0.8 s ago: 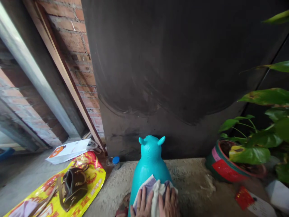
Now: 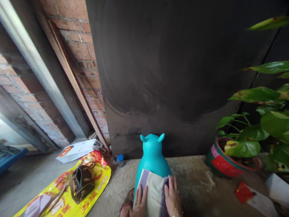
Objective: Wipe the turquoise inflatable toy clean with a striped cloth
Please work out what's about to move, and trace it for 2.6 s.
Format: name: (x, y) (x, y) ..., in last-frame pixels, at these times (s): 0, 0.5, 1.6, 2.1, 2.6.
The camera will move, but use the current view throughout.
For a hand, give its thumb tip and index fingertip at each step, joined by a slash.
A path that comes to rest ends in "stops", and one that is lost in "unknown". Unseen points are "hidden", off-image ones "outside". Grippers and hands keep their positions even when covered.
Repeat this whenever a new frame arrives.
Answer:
white cloth with purple stripes: (155, 193) (150, 199) (155, 207) (151, 167) (157, 188)
right hand: (165, 187)/(167, 179) (165, 209)/(161, 209) (180, 203)/(174, 203) (175, 155)/(173, 158) outside

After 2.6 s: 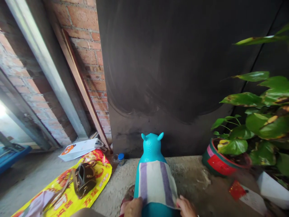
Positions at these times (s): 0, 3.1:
white cloth with purple stripes: (156, 183) (149, 175)
left hand: (138, 205)/(142, 208) (144, 178)/(141, 161)
right hand: (186, 209)/(178, 209) (142, 182)/(143, 168)

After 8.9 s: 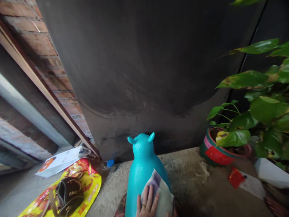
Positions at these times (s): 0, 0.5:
white cloth with purple stripes: (158, 194) (153, 174)
left hand: (155, 203)/(157, 191) (158, 191)/(155, 173)

